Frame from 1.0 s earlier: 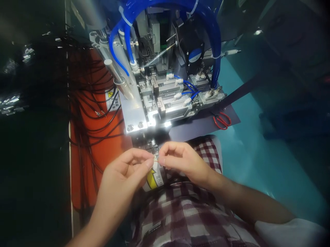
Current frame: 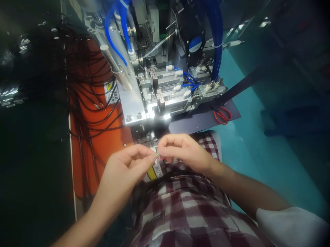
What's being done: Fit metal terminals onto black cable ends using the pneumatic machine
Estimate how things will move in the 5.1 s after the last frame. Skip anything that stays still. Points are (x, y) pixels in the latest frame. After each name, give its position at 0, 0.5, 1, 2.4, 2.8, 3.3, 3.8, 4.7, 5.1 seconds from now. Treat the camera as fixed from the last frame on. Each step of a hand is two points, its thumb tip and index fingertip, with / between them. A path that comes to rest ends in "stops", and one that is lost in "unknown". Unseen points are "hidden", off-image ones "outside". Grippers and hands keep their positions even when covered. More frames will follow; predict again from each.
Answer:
black cable with stripped wire ends: (156, 156) (155, 153) (155, 152) (156, 155) (157, 155) (158, 155) (161, 159) (164, 168) (166, 168)
left hand: (156, 154)/(153, 160) (155, 152)/(151, 162) (154, 152)/(151, 162) (155, 154)/(155, 163) (156, 154)/(156, 161) (156, 155)/(156, 162) (160, 161)/(157, 164) (164, 168)/(158, 170) (164, 168)/(158, 170)
right hand: (156, 153)/(160, 156) (155, 150)/(161, 157) (155, 151)/(161, 155) (158, 159)/(163, 155) (165, 158)/(162, 159) (160, 159)/(163, 159) (162, 159)/(167, 163) (164, 165)/(169, 166) (166, 165)/(175, 168)

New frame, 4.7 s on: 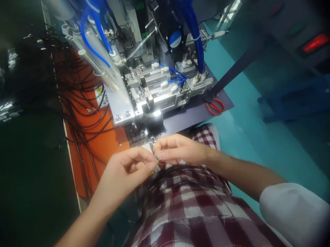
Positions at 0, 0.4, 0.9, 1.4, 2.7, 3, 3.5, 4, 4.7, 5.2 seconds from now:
black cable with stripped wire ends: (156, 161) (158, 161) (143, 147) (135, 141) (136, 142) (136, 143) (136, 139) (140, 138) (145, 132) (145, 131)
left hand: (156, 161)/(152, 164) (157, 162)/(153, 164) (142, 147)/(141, 153) (134, 141)/(134, 149) (136, 140)/(135, 148) (135, 140)/(135, 149) (138, 140)/(137, 147) (140, 142)/(139, 143) (138, 139)/(142, 134) (137, 140)/(142, 134)
right hand: (155, 157)/(161, 159) (157, 157)/(165, 159) (145, 145)/(148, 148) (138, 137)/(143, 141) (141, 142)/(144, 146) (140, 140)/(142, 143) (137, 139)/(139, 138) (142, 137)/(145, 141) (144, 132)/(150, 134) (144, 131)/(149, 134)

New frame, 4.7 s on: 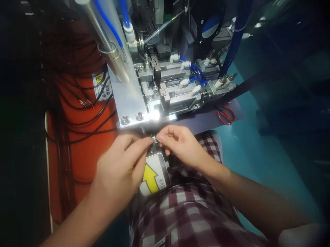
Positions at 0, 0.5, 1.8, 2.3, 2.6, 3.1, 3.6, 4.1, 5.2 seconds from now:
left hand: (145, 148)/(151, 141) (144, 149)/(151, 141) (140, 152)/(153, 142) (143, 152)/(153, 143) (143, 152)/(152, 143) (142, 152)/(152, 143) stops

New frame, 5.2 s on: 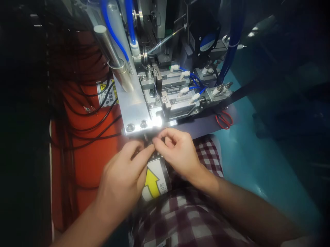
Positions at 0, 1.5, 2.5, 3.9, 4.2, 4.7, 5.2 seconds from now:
black cable with stripped wire ends: (153, 145) (155, 144) (155, 144) (122, 163) (119, 155) (116, 160) (113, 165)
left hand: (143, 156)/(153, 147) (140, 157)/(150, 148) (139, 158)/(148, 149) (101, 178)/(109, 172) (95, 177)/(112, 159) (101, 179)/(113, 158) (93, 189)/(114, 162)
right hand: (154, 140)/(160, 147) (157, 139)/(163, 147) (167, 134)/(162, 144) (159, 139)/(165, 150) (157, 140)/(164, 150) (192, 164)/(192, 163) (188, 171)/(189, 171)

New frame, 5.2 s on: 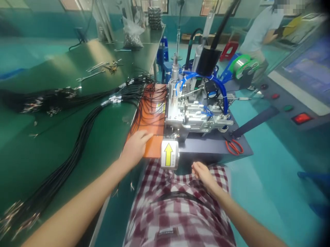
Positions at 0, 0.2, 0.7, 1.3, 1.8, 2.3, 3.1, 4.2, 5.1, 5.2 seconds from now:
black cable with stripped wire ends: (154, 135) (156, 125) (156, 122) (149, 126) stops
black cable with stripped wire ends: hidden hidden hidden (135, 155) (161, 134) (180, 134) (178, 132) stops
left hand: (145, 140)/(154, 135) (147, 132)/(155, 127) (155, 130)/(155, 123) (144, 141)/(149, 137) (153, 136)/(158, 136) (177, 138)/(179, 142) (175, 135)/(176, 139) (176, 134)/(171, 139) stops
right hand: (192, 160)/(193, 168) (191, 161)/(192, 170) (194, 166)/(195, 175) (193, 169)/(197, 179) (189, 152)/(191, 161) (182, 136)/(181, 137) (178, 134)/(180, 137) stops

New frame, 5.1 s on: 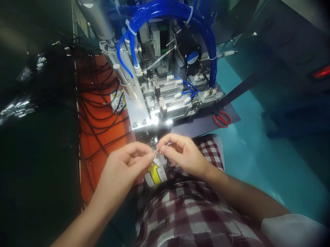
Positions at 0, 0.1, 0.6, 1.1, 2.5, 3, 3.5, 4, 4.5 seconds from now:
right hand: (157, 148)/(160, 150) (156, 150)/(160, 154) (158, 152)/(159, 155) (159, 148)/(163, 153) (165, 153)/(162, 157) (157, 154)/(163, 156) (161, 153)/(166, 158) (159, 152)/(163, 159) (160, 150)/(155, 147)

